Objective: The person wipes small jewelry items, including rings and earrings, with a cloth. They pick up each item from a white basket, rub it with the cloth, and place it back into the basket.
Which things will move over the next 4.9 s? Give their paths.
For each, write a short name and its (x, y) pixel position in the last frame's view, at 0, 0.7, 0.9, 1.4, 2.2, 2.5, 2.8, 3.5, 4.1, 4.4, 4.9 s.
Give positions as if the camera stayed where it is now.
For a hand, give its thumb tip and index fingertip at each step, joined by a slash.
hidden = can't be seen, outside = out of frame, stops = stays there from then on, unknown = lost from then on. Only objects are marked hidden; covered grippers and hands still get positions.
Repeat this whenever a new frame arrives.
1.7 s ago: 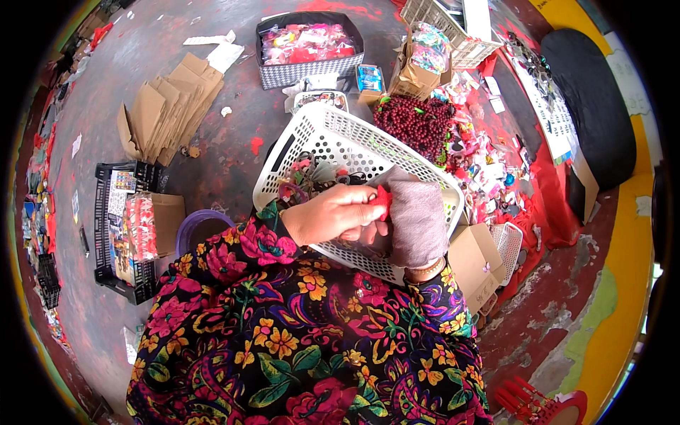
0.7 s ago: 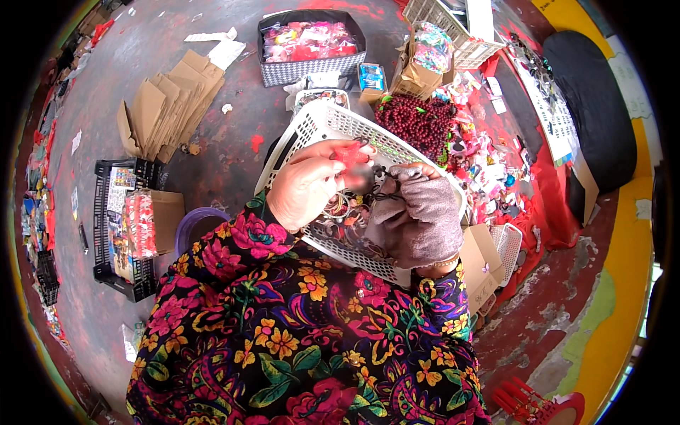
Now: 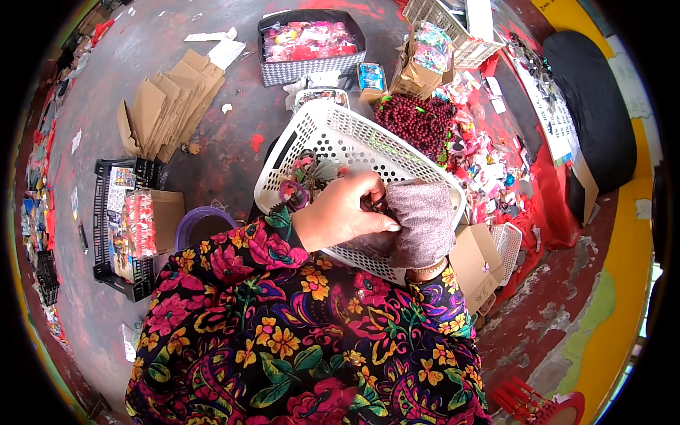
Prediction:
dark hair ties with white pompom and red ornament: (372, 201) (362, 193) (349, 173) (365, 189) (372, 186) (376, 188) (376, 185) (380, 194) (377, 181) (376, 183) (381, 195)
left hand: (390, 223)/(375, 208) (358, 169)/(370, 169) (339, 154)/(351, 149) (362, 181)/(374, 179) (371, 192)/(373, 183) (374, 195)/(376, 185) (372, 194)/(377, 180) (382, 204)/(386, 194) (373, 187)/(380, 179) (373, 190)/(380, 180) (379, 213)/(387, 201)
right hand: (377, 220)/(384, 198) (397, 207)/(395, 195) (378, 203)/(377, 183) (380, 206)/(381, 198) (371, 216)/(383, 188) (375, 215)/(383, 193) (378, 205)/(388, 183) (378, 211)/(388, 192) (384, 202)/(390, 184) (385, 200)/(389, 182) (383, 213)/(385, 199)

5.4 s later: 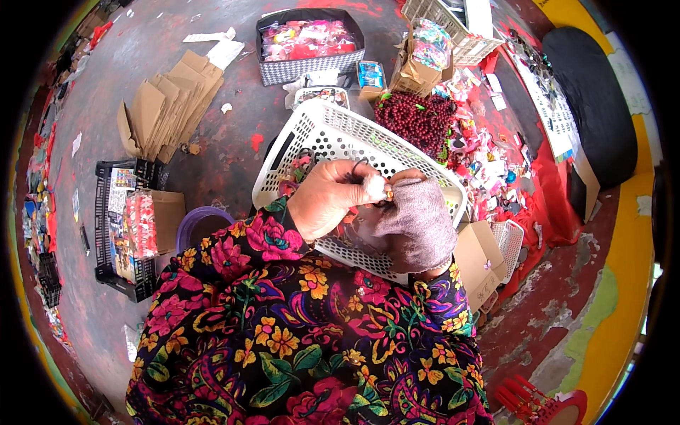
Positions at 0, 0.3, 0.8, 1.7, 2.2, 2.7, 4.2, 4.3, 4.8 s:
dark hair ties with white pompom and red ornament: (373, 186) (373, 196) (368, 172) (382, 198) (365, 174) (365, 182) (366, 185) (361, 178) (372, 183)
left hand: (373, 190)/(378, 178) (382, 199)/(386, 193) (366, 176)/(369, 168) (387, 201)/(393, 192) (375, 186)/(374, 173) (369, 193)/(375, 179) (377, 196)/(380, 177) (372, 193)/(375, 171) (379, 197)/(385, 183)
right hand: (382, 211)/(381, 197) (379, 215)/(378, 202) (379, 200)/(391, 162) (385, 205)/(387, 202) (387, 202)/(394, 183) (378, 195)/(383, 185) (391, 197)/(397, 173) (383, 200)/(388, 174) (384, 207)/(389, 185)

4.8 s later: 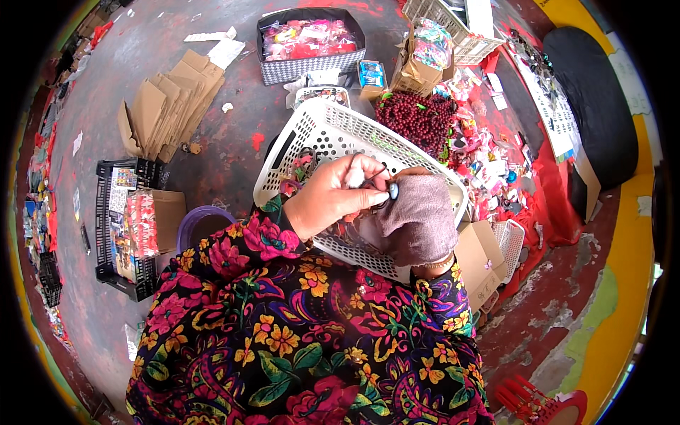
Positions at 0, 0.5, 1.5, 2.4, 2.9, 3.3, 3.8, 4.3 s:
dark hair ties with white pompom and red ornament: (372, 182) (370, 169) (365, 187) (366, 185) (363, 188) (362, 174) (352, 170) (363, 164)
left hand: (380, 196)/(385, 181) (363, 166)/(378, 161) (374, 206)/(382, 189) (376, 204)/(383, 185) (370, 215)/(380, 198) (363, 186)/(371, 176) (342, 140)/(365, 155) (354, 155)/(374, 148)
right hand: (384, 206)/(389, 183) (379, 194)/(388, 176) (386, 207)/(385, 193) (377, 211)/(385, 194) (376, 215)/(377, 207) (374, 202)/(382, 199) (386, 195)/(398, 177) (408, 181)/(411, 172)

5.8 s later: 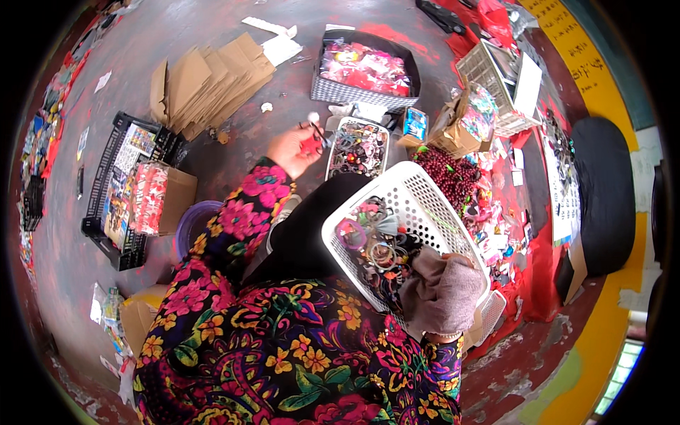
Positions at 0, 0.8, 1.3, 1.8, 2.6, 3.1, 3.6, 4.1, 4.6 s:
mauve wiping cloth: (441, 292) (441, 290) (452, 306) (452, 305) (452, 300) (452, 301) (448, 284) (447, 298) (445, 298)
pale blue hair tie with black ornament: hidden hidden hidden hidden (400, 223) (401, 229) (411, 223) (429, 249) (425, 252)
white perforated plastic basket: (402, 239) (401, 234) (410, 254) (419, 260) (415, 251) stops
left hand: (309, 127)/(314, 124) (328, 158)/(327, 158) (389, 222)/(402, 214) (372, 246)/(379, 240) (409, 212)/(418, 212) (396, 221)/(393, 221) (402, 200)/(413, 207) (430, 247)/(438, 248) (424, 262)/(429, 258)
right hand: (435, 272)/(443, 256) (453, 265)/(444, 260) (467, 278)/(467, 275) (444, 283)/(458, 273) (425, 280)/(455, 266) (427, 278)/(461, 264) (437, 258)/(455, 241) (428, 264)/(432, 249) (419, 266)/(424, 250)

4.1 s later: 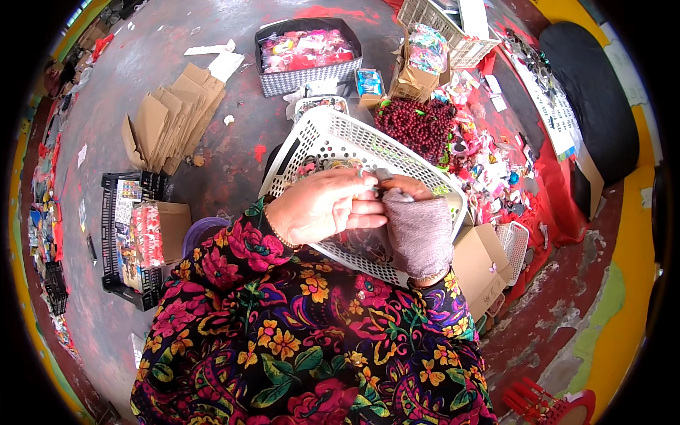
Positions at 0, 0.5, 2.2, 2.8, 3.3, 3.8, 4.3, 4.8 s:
mauve wiping cloth: (418, 232) (419, 233) (417, 233) (416, 219) (413, 214) (411, 229) (407, 229) (415, 220)
pale blue hair tie with black ornament: (374, 184) (374, 189) (370, 182) (356, 168) (376, 200) (369, 194) (359, 186) (376, 191)
left hand: (369, 179)/(384, 180) (373, 199)/(381, 194) (375, 198)/(375, 198) (346, 165)/(362, 167) (355, 197)/(372, 195) (364, 204)/(371, 209) (339, 167)/(352, 171) (357, 199)/(373, 190)
right hand: (383, 200)/(379, 183) (375, 206)/(375, 188) (381, 213)/(382, 207) (384, 204)/(386, 196) (384, 198)/(381, 187) (371, 215)/(373, 202) (376, 214)/(371, 203) (394, 210)/(399, 185)

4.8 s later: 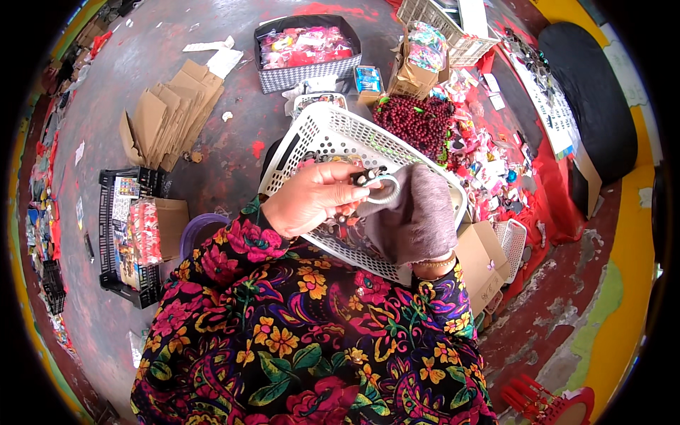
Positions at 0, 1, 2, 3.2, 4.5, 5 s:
mauve wiping cloth: (415, 215) (414, 225) (413, 215) (413, 230) (412, 229) (409, 222)
pale blue hair tie with black ornament: (376, 185) (373, 202) (366, 184) (368, 197) (369, 201) (370, 191)
left hand: (357, 192)/(373, 184) (364, 197)/(369, 190) (354, 198)/(361, 189) (368, 216)/(369, 214) (361, 208)/(367, 209) (357, 196)/(363, 194)
right hand: (394, 204)/(399, 179) (380, 208)/(373, 200) (385, 184)/(388, 162) (374, 212)/(371, 194) (375, 219)/(373, 203) (380, 196)/(376, 171)

